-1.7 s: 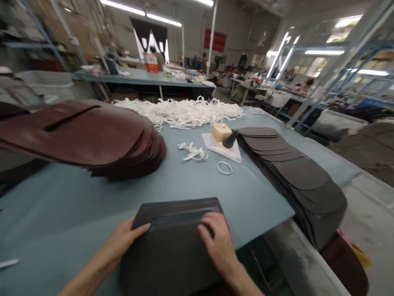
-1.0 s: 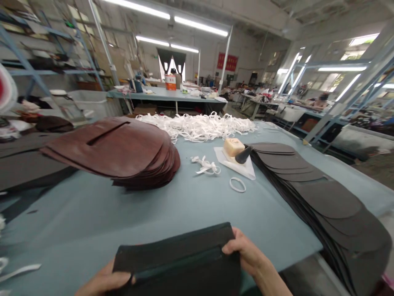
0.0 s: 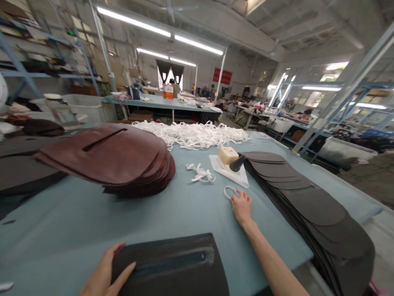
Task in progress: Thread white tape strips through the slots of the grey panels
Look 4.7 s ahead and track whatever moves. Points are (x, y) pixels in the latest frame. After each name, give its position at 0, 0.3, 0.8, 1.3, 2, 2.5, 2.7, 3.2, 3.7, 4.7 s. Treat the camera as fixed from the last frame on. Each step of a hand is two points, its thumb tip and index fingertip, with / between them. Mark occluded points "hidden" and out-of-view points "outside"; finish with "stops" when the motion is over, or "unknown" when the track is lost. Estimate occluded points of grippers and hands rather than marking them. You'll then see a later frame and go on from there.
grey slotted panel with brown leather face: (169, 270) outside outside outside outside outside outside outside outside outside
white tape strip: (230, 192) (173, 248) (164, 265) (168, 247) (171, 245) (166, 243) (158, 244) (169, 247) (175, 252) (155, 247)
left hand: (134, 257)/(125, 241) (158, 269)/(164, 253) (131, 270)/(130, 278) (127, 254)/(125, 261) (129, 262)/(137, 252) (122, 273)/(147, 247) (125, 258)/(137, 240) (121, 251)/(132, 239) (120, 267)/(135, 248) outside
right hand: (231, 199)/(228, 199) (177, 259)/(176, 266) (199, 254)/(203, 263) (205, 239)/(207, 246) (209, 238)/(209, 243) (203, 243)/(196, 239) (191, 244)/(187, 247) (150, 241)/(141, 241) (158, 254)/(150, 252) (126, 253)/(120, 258)

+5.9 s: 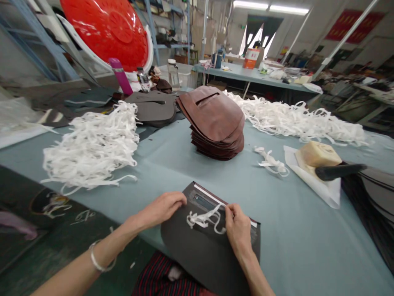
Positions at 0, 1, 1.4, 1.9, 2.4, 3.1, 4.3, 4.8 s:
white tape strip: (212, 214) (210, 214) (221, 218) (218, 216) (219, 213) (223, 214) (214, 210) (201, 203)
small tangle of white tape strips: (197, 220) (150, 170) (154, 175) stops
left hand: (182, 201)/(187, 205) (151, 172)/(150, 157) (213, 220)/(216, 220) (192, 203)/(192, 206) (190, 200)/(191, 203) (188, 213)/(205, 205) (191, 198)/(191, 182) (186, 197)/(187, 191)
right hand: (227, 207)/(224, 212) (233, 215)/(230, 221) (233, 224)/(228, 228) (244, 230)/(244, 237) (245, 229)/(246, 237) (251, 233)/(250, 239) (223, 216)/(221, 212) (214, 209)/(213, 213)

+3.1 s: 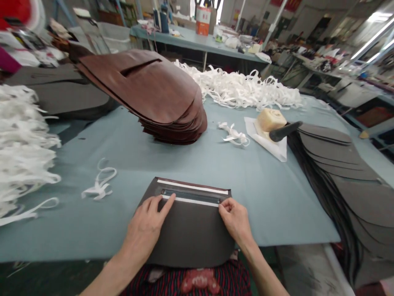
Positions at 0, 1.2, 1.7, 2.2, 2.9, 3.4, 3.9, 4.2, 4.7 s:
grey slotted panel with brown leather face: (188, 222) (188, 222) (188, 222) (166, 228) (166, 235) (166, 236) (165, 211) (139, 203) (139, 203)
white tape strip: (192, 187) (192, 187) (192, 187) (192, 187) (192, 187) (192, 187) (195, 216) (170, 212) (170, 212)
white tape strip: (192, 201) (176, 202) (158, 201) (175, 213) (171, 209) (170, 210) (172, 211) (156, 203) (156, 203)
small tangle of white tape strips: (100, 184) (100, 184) (100, 184) (100, 184) (100, 184) (100, 184) (100, 184) (101, 179) (125, 188)
left hand: (154, 213)/(173, 197) (152, 197)/(148, 179) (148, 197)/(147, 190) (148, 201)/(156, 192) (154, 211)/(161, 196) (169, 229)/(163, 199) (170, 185)/(172, 181) (92, 188)/(97, 183) (117, 197)/(125, 196)
right hand: (223, 207)/(223, 212) (193, 203)/(191, 199) (183, 198)/(184, 202) (162, 197)/(154, 197) (209, 225)/(200, 217) (209, 228)/(201, 221) unknown

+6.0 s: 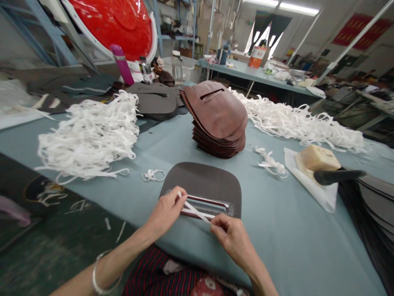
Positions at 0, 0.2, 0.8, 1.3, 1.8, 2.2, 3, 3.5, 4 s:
grey slotted panel with brown leather face: (202, 192) (202, 192) (202, 192) (202, 192) (202, 192) (202, 192) (195, 183) (192, 184) (193, 189)
white tape strip: (196, 210) (189, 234) (199, 217) (197, 208) (199, 207) (200, 207) (188, 197) (186, 197) (177, 194)
left hand: (187, 197)/(187, 199) (193, 202)/(194, 191) (177, 211)/(180, 218) (168, 200)/(169, 203) (168, 200)/(169, 203) (171, 202)/(175, 200) (175, 205)/(179, 192) (166, 193)/(170, 187) (163, 194)/(166, 189)
right hand: (215, 227)/(213, 232) (208, 232)/(205, 235) (220, 219)/(221, 226) (224, 215)/(224, 220) (226, 213)/(226, 220) (229, 214)/(230, 220) (208, 213)/(199, 203) (207, 199)/(205, 203) (194, 195)/(194, 199)

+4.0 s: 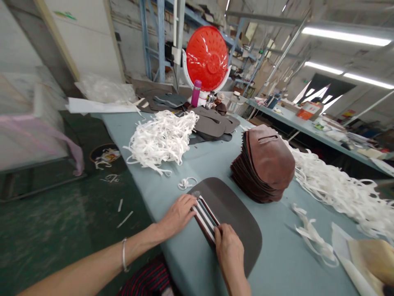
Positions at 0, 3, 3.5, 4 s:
grey slotted panel with brown leather face: (225, 222) (276, 157) (265, 152) (265, 152)
left hand: (195, 211)/(199, 208) (284, 136)/(279, 129) unknown

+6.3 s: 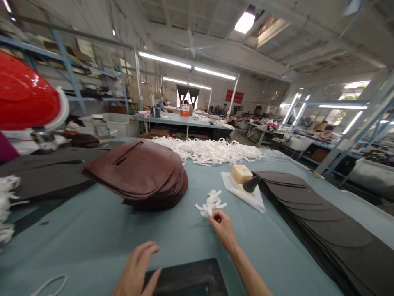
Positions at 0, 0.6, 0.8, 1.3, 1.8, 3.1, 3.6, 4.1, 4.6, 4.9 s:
grey slotted panel: (182, 280) (182, 280) (182, 280) (182, 280) (182, 280) (182, 280) outside outside outside outside
small tangle of white tape strips: (49, 287) (49, 287) (49, 287) (49, 287) (49, 287) (49, 287) (49, 287) (49, 287) outside outside
small bunch of white tape strips: (211, 205) (199, 206) stops
white tape strip: hidden (235, 248) (198, 260) (167, 287) (171, 276) (165, 271) (178, 275) (165, 278) (150, 280) (150, 280)
right hand: (209, 217)/(212, 220) (237, 260)/(234, 263) (210, 265)/(211, 277) (201, 275)/(205, 286) (207, 266)/(209, 276) (170, 271)/(164, 264) (145, 277)/(137, 279) (199, 283)/(188, 277) (181, 269)/(173, 271) outside

